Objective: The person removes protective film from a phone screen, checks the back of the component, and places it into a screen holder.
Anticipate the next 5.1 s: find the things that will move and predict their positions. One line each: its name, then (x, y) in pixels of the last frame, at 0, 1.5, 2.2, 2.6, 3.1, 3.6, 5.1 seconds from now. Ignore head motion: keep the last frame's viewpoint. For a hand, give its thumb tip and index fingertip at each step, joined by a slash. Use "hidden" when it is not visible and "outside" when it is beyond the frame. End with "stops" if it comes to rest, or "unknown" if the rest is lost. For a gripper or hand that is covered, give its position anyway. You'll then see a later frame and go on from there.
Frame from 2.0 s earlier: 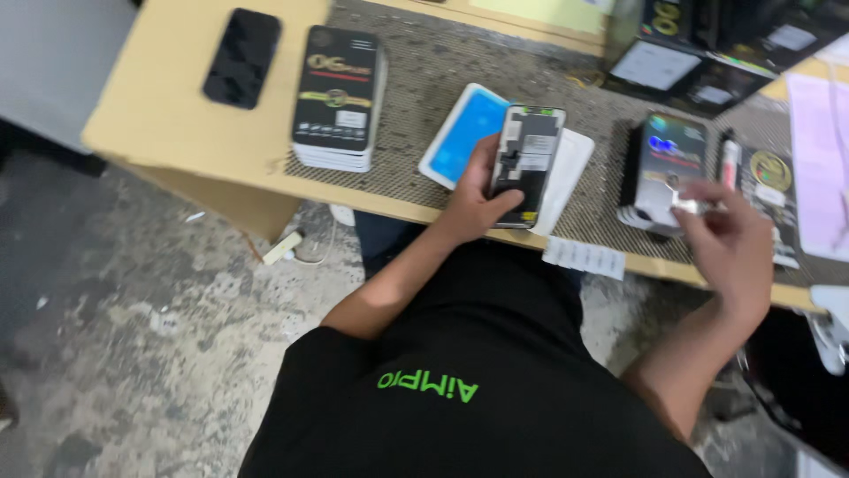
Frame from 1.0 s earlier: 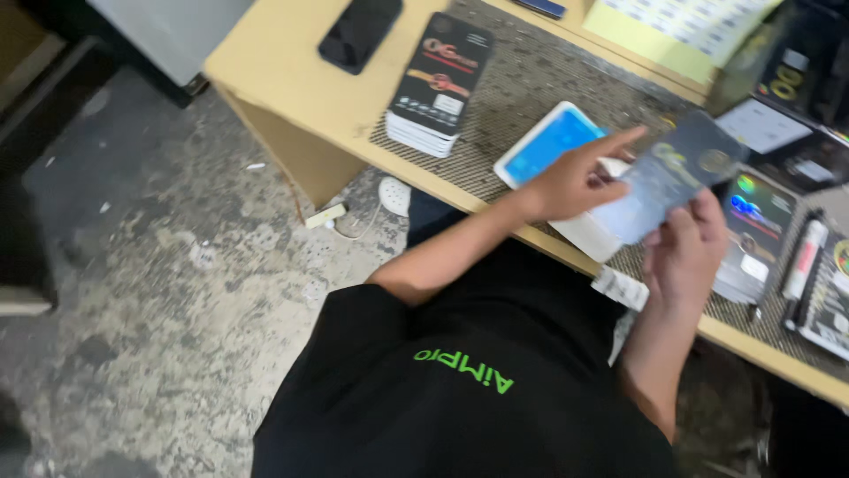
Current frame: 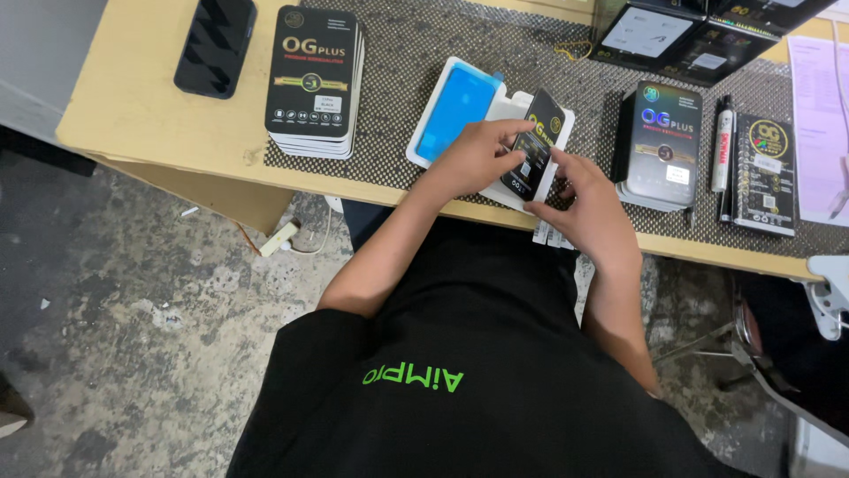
left hand: (520, 154)/(532, 124) (519, 161)/(522, 127) (526, 166)/(525, 128) (512, 171)/(519, 144) (524, 186)/(519, 150) (517, 163)/(510, 116) (503, 179)/(511, 158)
right hand: (531, 206)/(552, 153) (530, 205)/(549, 155) (530, 203)/(548, 157) (532, 205)/(548, 158) (529, 206)/(531, 168) (529, 205)/(532, 167) (535, 206)/(545, 164)

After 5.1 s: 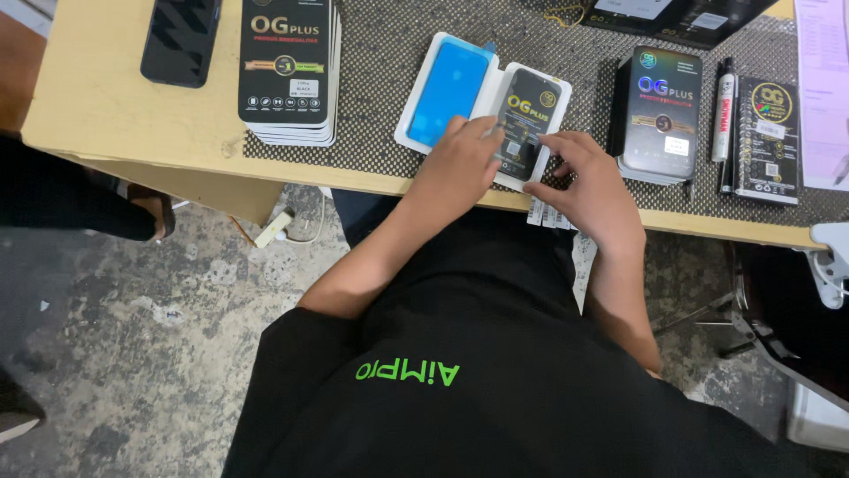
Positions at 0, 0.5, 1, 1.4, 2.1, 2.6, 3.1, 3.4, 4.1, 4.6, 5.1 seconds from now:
phone screen with black OG Plus film: (524, 125) (522, 122) (523, 121) (527, 117) (549, 96) (560, 104) (557, 116) (555, 126) (553, 143) (537, 150) (535, 162)
left hand: (496, 158)/(503, 135) (482, 176)/(483, 155) (491, 172)/(487, 141) (490, 172)/(484, 128) (508, 152)/(515, 138) (495, 139)/(532, 145) (523, 152)/(541, 112) (507, 135)/(542, 152) (511, 136)/(544, 132) (523, 133)/(547, 130) (534, 128)/(553, 84)
right hand: (530, 185)/(538, 141) (544, 154)/(545, 115) (551, 59)/(561, 85) (551, 51)/(562, 68) (611, 50)/(626, 4) (623, 53)/(640, 7) (612, 67)/(634, 15) (610, 72)/(633, 17) (599, 89)/(620, 36) (579, 106)/(594, 58) (572, 122)/(580, 74)

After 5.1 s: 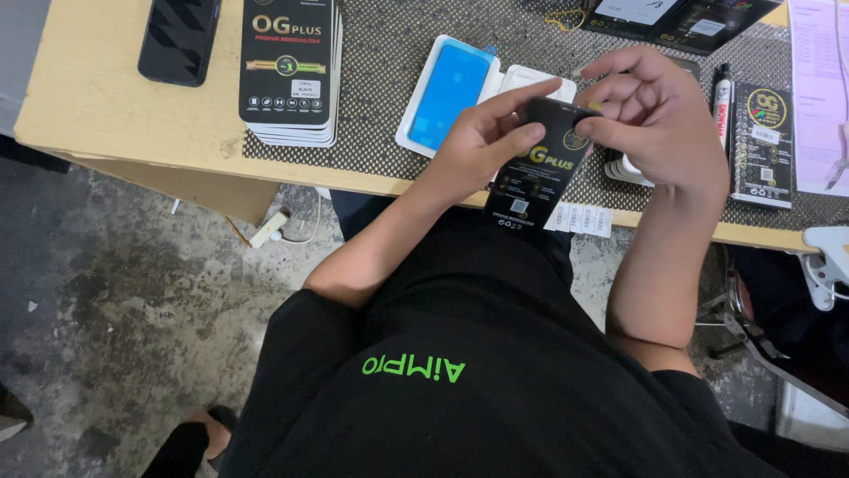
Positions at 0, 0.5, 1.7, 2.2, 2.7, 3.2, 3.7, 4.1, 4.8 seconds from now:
phone screen with black OG Plus film: (539, 163) (549, 146) (530, 121) (509, 78) (456, 80) (522, 115) (526, 122) stops
black OG Plus box with white tray: (480, 104) (480, 104) (480, 104) (503, 120) (508, 125) (489, 113) stops
left hand: (539, 130)/(557, 86) (527, 149)/(549, 130) (524, 122)/(527, 83) (491, 96)/(509, 63) (452, 98)/(497, 63) (512, 116)/(514, 69) (523, 122)/(519, 79) (521, 123)/(519, 104) (510, 148)/(510, 107)
right hand: (576, 124)/(584, 77) (593, 103)/(607, 60) (564, 177)/(566, 140) (552, 186)/(558, 142) (549, 192)/(556, 146) (545, 192)/(553, 141) (542, 194)/(552, 138) (540, 192)/(550, 139) (543, 193)/(557, 144)

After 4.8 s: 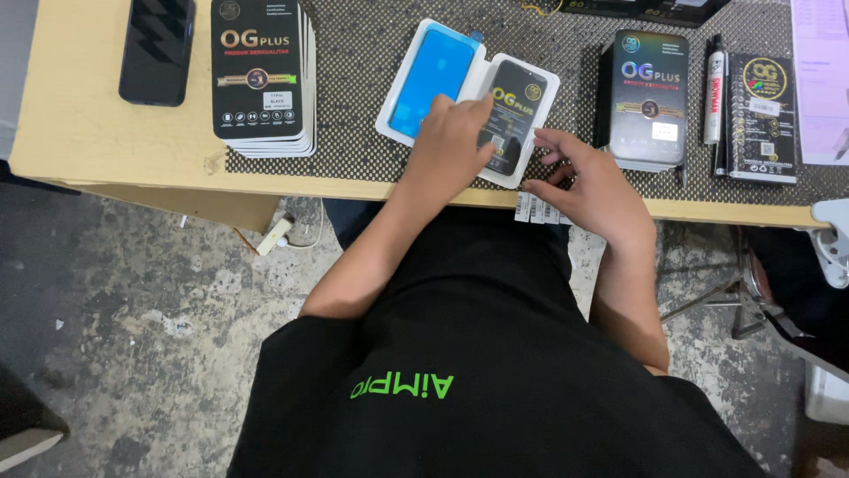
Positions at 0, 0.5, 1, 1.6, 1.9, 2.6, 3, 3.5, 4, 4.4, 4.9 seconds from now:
left hand: (494, 143)/(491, 101) (510, 166)/(493, 121) (499, 134)/(503, 94) (416, 122)/(400, 77) (408, 117)/(403, 79) (410, 116)/(405, 81) (410, 119)/(404, 84) (411, 118)/(406, 85) (413, 119)/(406, 85) stops
right hand: (529, 187)/(540, 135) (527, 184)/(538, 134) (522, 183)/(526, 138) (491, 194)/(491, 141) (483, 189)/(480, 149) (485, 188)/(479, 145) (490, 189)/(485, 150) (477, 202)/(486, 174) (484, 193)/(475, 157) (487, 174)/(484, 143) (512, 161)/(508, 118)

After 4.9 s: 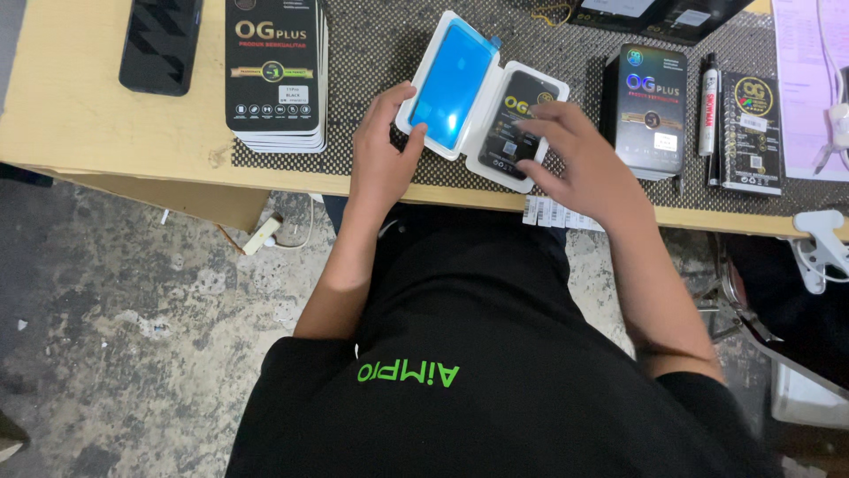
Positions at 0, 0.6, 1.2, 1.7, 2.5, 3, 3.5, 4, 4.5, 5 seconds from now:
black OG Plus box with white tray: (483, 104) (509, 118) (507, 125) (506, 126) (509, 125) (576, 98) (715, 72) (664, 100) (661, 100) (653, 108)
left hand: (419, 124)/(414, 90) (495, 185)/(494, 136) (494, 179)/(493, 167) (494, 189)/(490, 155) (494, 186)/(482, 141) (528, 175)/(531, 132) (602, 165)/(613, 147) (603, 162)/(629, 143) (594, 168)/(633, 134) (544, 162)/(567, 123)
right hand: (521, 164)/(517, 122) (514, 196)/(532, 137) (518, 177)/(518, 146) (530, 152)/(536, 111) (513, 210)/(526, 150) (563, 186)/(588, 130) (652, 179)/(728, 120) (663, 172)/(680, 131) (655, 173)/(680, 134) (652, 156)/(678, 113)

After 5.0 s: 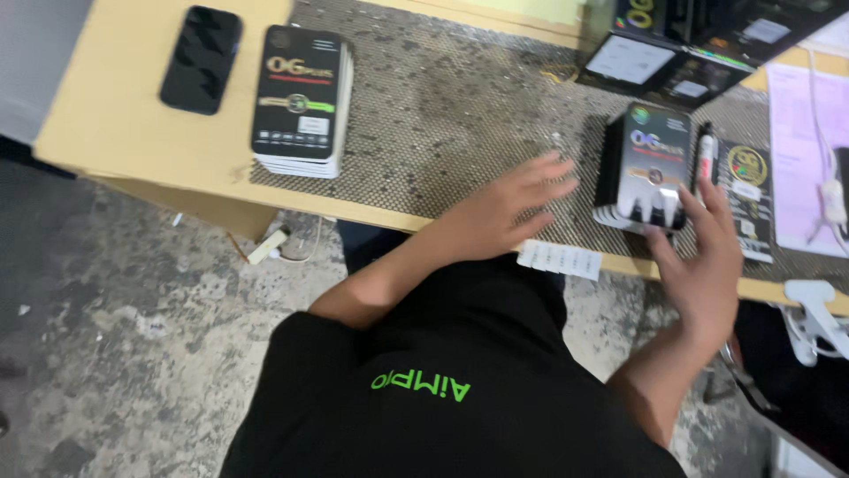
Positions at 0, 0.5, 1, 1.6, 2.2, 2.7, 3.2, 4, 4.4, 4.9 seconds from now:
black OG Plus box with white tray: (297, 92) (303, 100) (329, 84) (506, 165) (505, 158) (507, 154) (513, 149) (497, 153) (515, 172) (518, 174)
blue plastic film: hidden hidden hidden hidden hidden hidden (523, 168) (505, 166) (463, 163) (469, 156)
left hand: (552, 217)/(577, 185) (348, 159)/(313, 116) (380, 147)/(333, 116) (520, 222)/(489, 167) (518, 206)/(487, 162) (515, 203)/(486, 159) (504, 175)/(482, 149) (431, 171)/(437, 131) (464, 188)/(457, 150) (447, 173)/(463, 168)
right hand: (653, 226)/(679, 190) (568, 238)/(563, 212) (559, 243)/(554, 223) (516, 241)/(534, 179) (510, 225)/(519, 180) (516, 219)/(522, 186) (513, 224)/(523, 164) (503, 225)/(511, 180) (469, 247)/(476, 183) (467, 252)/(464, 204)

